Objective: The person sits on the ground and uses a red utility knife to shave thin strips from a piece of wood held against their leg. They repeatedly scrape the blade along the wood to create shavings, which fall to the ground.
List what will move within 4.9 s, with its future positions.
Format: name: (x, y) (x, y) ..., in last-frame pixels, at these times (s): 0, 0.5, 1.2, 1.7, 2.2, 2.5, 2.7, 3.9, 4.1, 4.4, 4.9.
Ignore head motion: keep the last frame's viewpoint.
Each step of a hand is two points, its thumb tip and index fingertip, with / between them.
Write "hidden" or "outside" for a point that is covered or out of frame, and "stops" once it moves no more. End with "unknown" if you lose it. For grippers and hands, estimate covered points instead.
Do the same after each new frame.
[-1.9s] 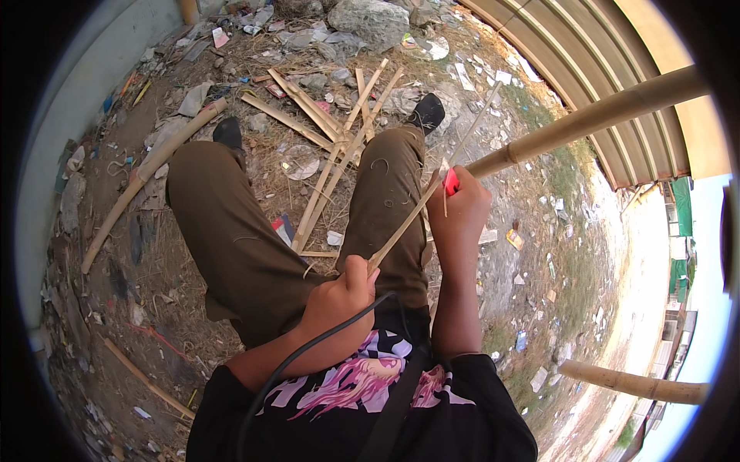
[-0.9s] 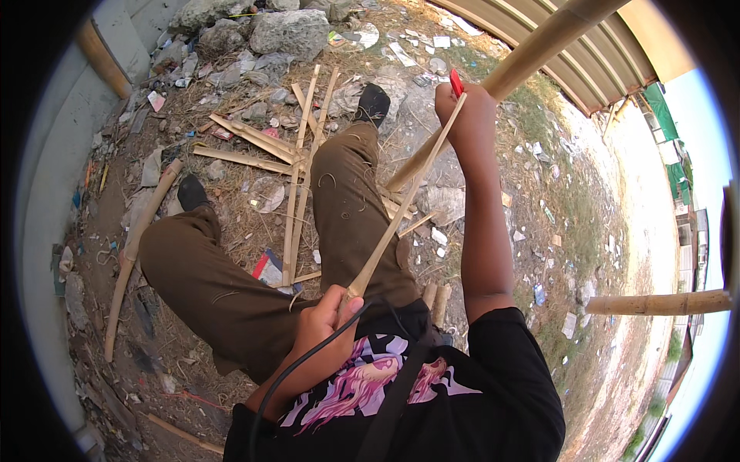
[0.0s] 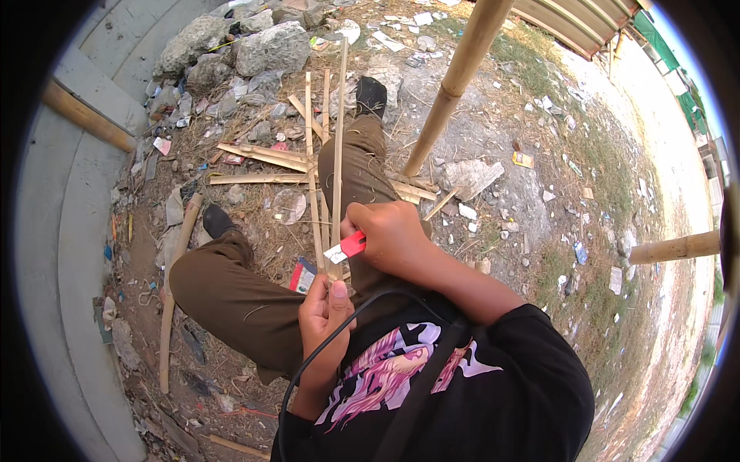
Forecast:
red utility knife: (351, 245) (355, 80) (376, 243) (382, 71) (369, 156) (395, 175) (343, 229) (370, 198) (373, 179) (373, 140) (397, 213)
long bamboo strip: (338, 185) (339, 179) (373, 184) (354, 172) (60, 352) (143, 435) (152, 415) (326, 248) (342, 237) (310, 228) (347, 219)
left hand: (338, 280)/(347, 289) (341, 280)/(350, 290) (366, 281)/(356, 285) (356, 275)/(348, 283) (70, 332)/(88, 324) unknown
right hand: (352, 232)/(359, 230) (353, 85)/(364, 86) (363, 242)/(373, 235) (372, 71)/(377, 80) (363, 157)/(377, 169) (356, 185)/(360, 188) (314, 252)/(301, 222) (373, 196)/(351, 195) (370, 187)/(350, 187) (353, 167)/(357, 136) (407, 178)/(376, 212)

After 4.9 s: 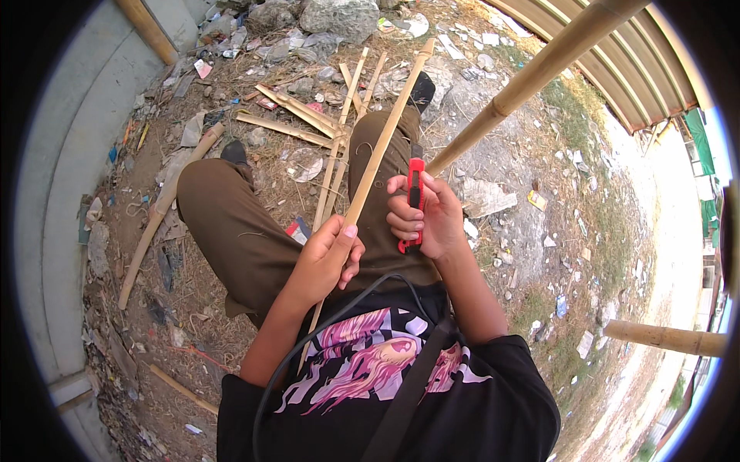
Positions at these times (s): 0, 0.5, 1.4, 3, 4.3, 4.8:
red utility knife: (414, 199) (407, 193) (388, 207) (382, 210) (372, 226) (367, 238)
long bamboo strip: (364, 188) (364, 183) (351, 181) (372, 176) (377, 152) (382, 143)
left hand: (351, 225)/(353, 241) (356, 222)/(358, 235) (348, 213)/(359, 217) (357, 250)/(354, 247) (361, 241)/(341, 234) (361, 259)/(357, 246)
right hand: (434, 169)/(394, 190) (412, 173)/(399, 193) (477, 174)/(389, 194) (387, 180)/(395, 192) (364, 207)/(376, 212) (360, 206)/(373, 215)

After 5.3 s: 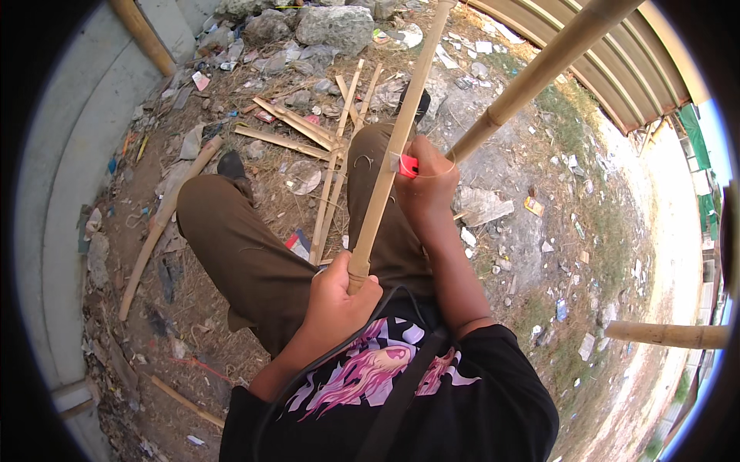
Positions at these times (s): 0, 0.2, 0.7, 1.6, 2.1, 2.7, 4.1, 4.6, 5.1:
red utility knife: (407, 166) (431, 101) (393, 191) (468, 63) (387, 200) (406, 170) (387, 248) (364, 230) (462, 41)
long bamboo strip: (388, 169) (391, 161) (388, 145) (411, 157) (383, 143) (390, 144) (406, 146) (355, 134) (400, 143)
left hand: (370, 276)/(361, 273) (373, 277)/(362, 277) (368, 247)/(359, 262) (377, 275)/(367, 289) (363, 261)/(355, 272) (367, 267)/(357, 277) (375, 276)/(361, 279) (355, 272)/(346, 279) (375, 282)/(360, 290)
right hand: (394, 151)/(407, 163) (427, 101)/(433, 109) (385, 181)/(397, 184) (454, 69)/(458, 78) (389, 166)/(400, 178) (402, 149)/(415, 159) (388, 204)/(400, 224) (381, 169)/(392, 188) (456, 46)/(459, 53)

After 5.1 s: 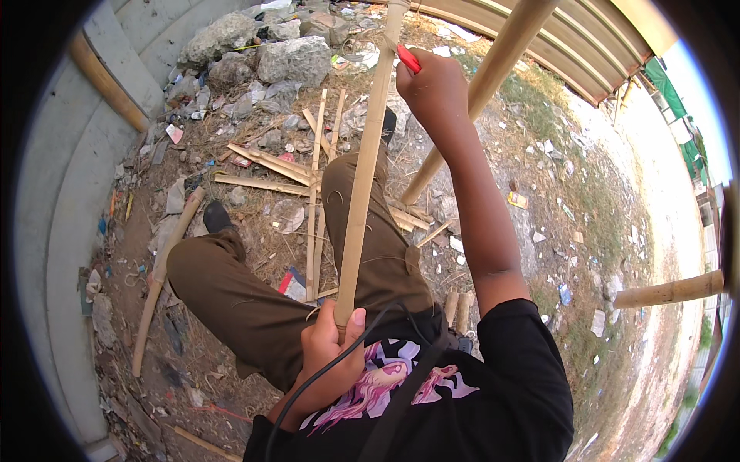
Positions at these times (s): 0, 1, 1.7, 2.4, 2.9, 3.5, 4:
red utility knife: (408, 60) (388, 230) (370, 227) (370, 214) (372, 207) (395, 208) (383, 203)
long bamboo strip: (364, 177) (368, 242) (344, 267) (329, 306) (331, 299) (343, 276) (331, 266)
left hand: (364, 311)/(352, 321) (360, 286)/(354, 311) (340, 310)/(337, 336) (310, 401)/(312, 423) (315, 407)/(320, 419) (311, 380)/(317, 400) (296, 377)/(299, 405)
right hand: (404, 67)/(408, 73) (393, 229)/(400, 228) (388, 227)/(391, 230) (388, 223)/(389, 226) (389, 215)/(390, 218) (389, 225)/(402, 225) (389, 206)/(391, 218)

